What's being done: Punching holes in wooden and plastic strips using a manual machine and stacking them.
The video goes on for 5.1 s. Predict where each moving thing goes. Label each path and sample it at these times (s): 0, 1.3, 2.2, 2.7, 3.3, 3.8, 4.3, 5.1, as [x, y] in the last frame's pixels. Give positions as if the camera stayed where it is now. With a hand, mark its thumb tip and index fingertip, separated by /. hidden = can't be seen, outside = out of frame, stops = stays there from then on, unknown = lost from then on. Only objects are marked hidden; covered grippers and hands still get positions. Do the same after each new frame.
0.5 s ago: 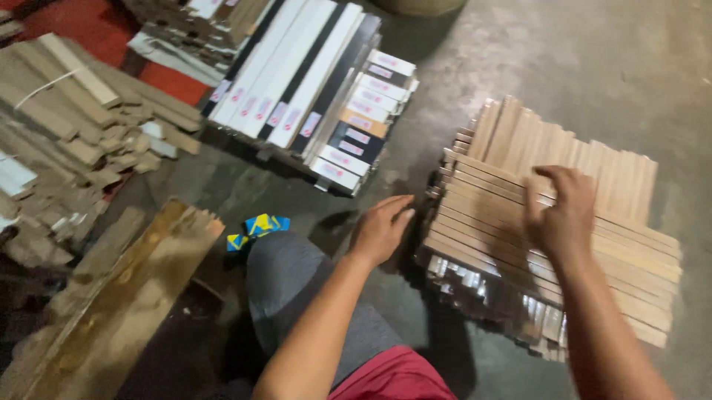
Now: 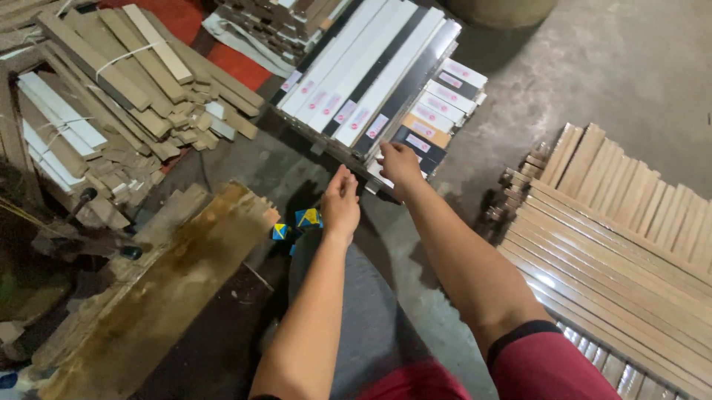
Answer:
black strip pack with label: [407, 87] [405, 82] [309, 238] [165, 289] [148, 278] [143, 283] [141, 284] [148, 277]
left hand: [354, 178]/[345, 170] [365, 135]/[358, 135] [209, 311]/[215, 295] outside/[92, 389] [50, 382]/[61, 377] [41, 389]/[43, 380] [44, 387]/[43, 380] [108, 332]/[85, 334]
right hand: [382, 144]/[389, 149] [382, 103]/[400, 120] [384, 175]/[409, 155] [237, 205]/[245, 198] [226, 198]/[234, 193] stops

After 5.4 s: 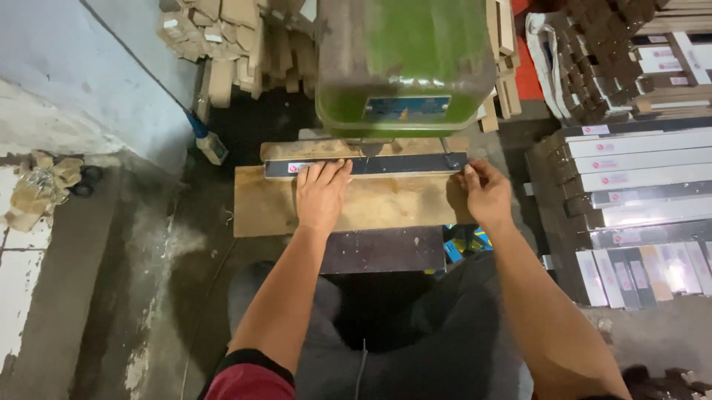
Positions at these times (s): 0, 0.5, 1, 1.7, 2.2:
machine lever with black knob: [452, 160] hidden hidden [471, 135] [469, 137]
right hand: [469, 168]/[470, 167] [439, 153]/[434, 174] [434, 61]/[428, 64] [480, 153]/[476, 132] [472, 147]/[471, 137]

